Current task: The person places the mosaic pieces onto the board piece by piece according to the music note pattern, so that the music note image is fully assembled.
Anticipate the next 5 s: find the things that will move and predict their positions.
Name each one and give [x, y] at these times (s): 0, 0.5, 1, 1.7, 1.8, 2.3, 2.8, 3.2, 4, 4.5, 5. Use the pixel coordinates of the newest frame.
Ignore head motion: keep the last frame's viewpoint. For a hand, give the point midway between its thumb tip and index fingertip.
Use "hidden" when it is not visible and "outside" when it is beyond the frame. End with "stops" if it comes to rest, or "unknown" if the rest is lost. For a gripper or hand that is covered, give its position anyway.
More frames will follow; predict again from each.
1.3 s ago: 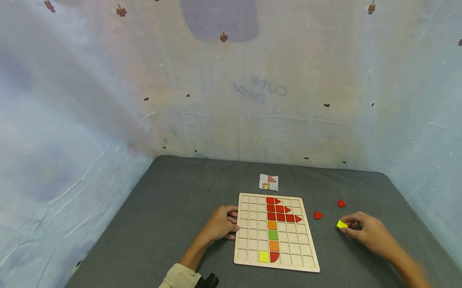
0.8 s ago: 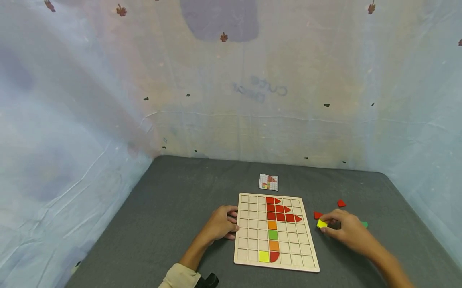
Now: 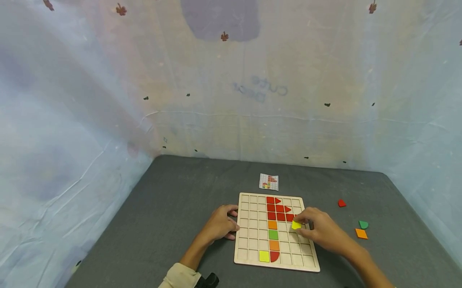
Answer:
yellow square tile: [296, 226] [284, 228] [273, 235] [265, 241] stops
right hand: [292, 228] [280, 231] [269, 238] [260, 244] [260, 244] [260, 246] [270, 240] [289, 234] [331, 229] [350, 229] [355, 234]

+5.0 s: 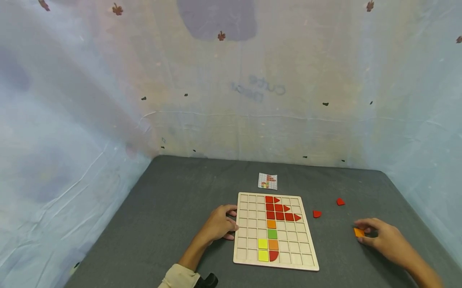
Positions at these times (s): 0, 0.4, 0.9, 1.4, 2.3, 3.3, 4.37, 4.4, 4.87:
orange square tile: [359, 233] [360, 234] [352, 232] [330, 228] [293, 229] [266, 236] [252, 243] stops
right hand: [353, 233] [357, 236] [349, 234] [327, 230] [290, 231] [263, 238] [249, 245] stops

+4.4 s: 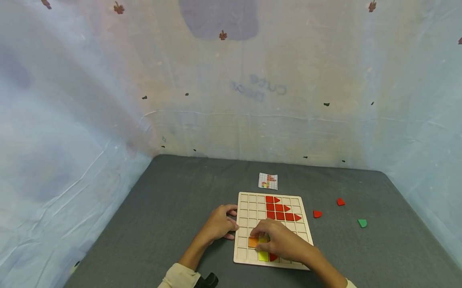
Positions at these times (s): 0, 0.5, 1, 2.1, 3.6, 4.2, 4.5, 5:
green quarter-circle tile: [362, 223] [362, 223] [362, 223] hidden [362, 229] [360, 231] [359, 230] [339, 225]
right hand: [250, 245] [252, 243] [269, 236] [321, 222] [360, 225] [360, 233] [357, 232] [337, 228]

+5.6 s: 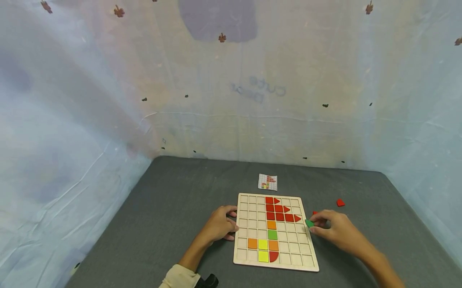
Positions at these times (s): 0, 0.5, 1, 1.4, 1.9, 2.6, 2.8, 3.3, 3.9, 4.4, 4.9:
green quarter-circle tile: [309, 223] [290, 227] [275, 230] [266, 235] [256, 243] [253, 254] stops
right hand: [307, 228] [288, 231] [273, 235] [264, 240] [253, 248] [252, 257] [252, 258] [252, 256] [266, 235] [285, 217] [303, 209]

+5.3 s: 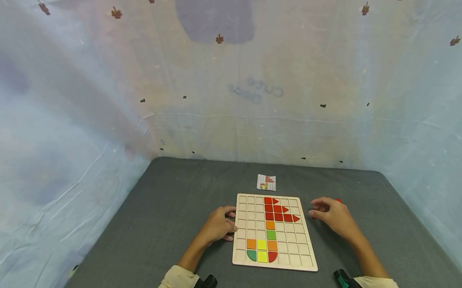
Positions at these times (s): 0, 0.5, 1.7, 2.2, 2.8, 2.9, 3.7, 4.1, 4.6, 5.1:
red quarter-circle tile: [315, 215] [315, 215] [316, 214] [317, 215] [310, 211] [307, 211] [288, 217] [278, 224] [267, 228] [261, 232]
right hand: [308, 210] [309, 213] [313, 216] [313, 217] [307, 214] [304, 214] [284, 220] [274, 226] [262, 232] [257, 234]

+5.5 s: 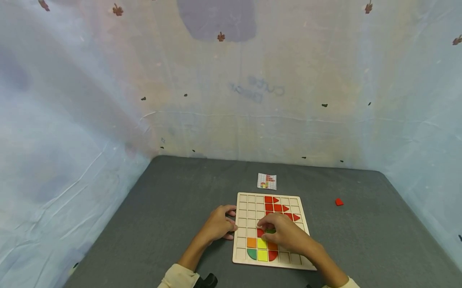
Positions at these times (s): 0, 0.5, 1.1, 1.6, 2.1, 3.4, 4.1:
right hand: [257, 233] [261, 228] [286, 209] [307, 201] [325, 201] [335, 206] [335, 209]

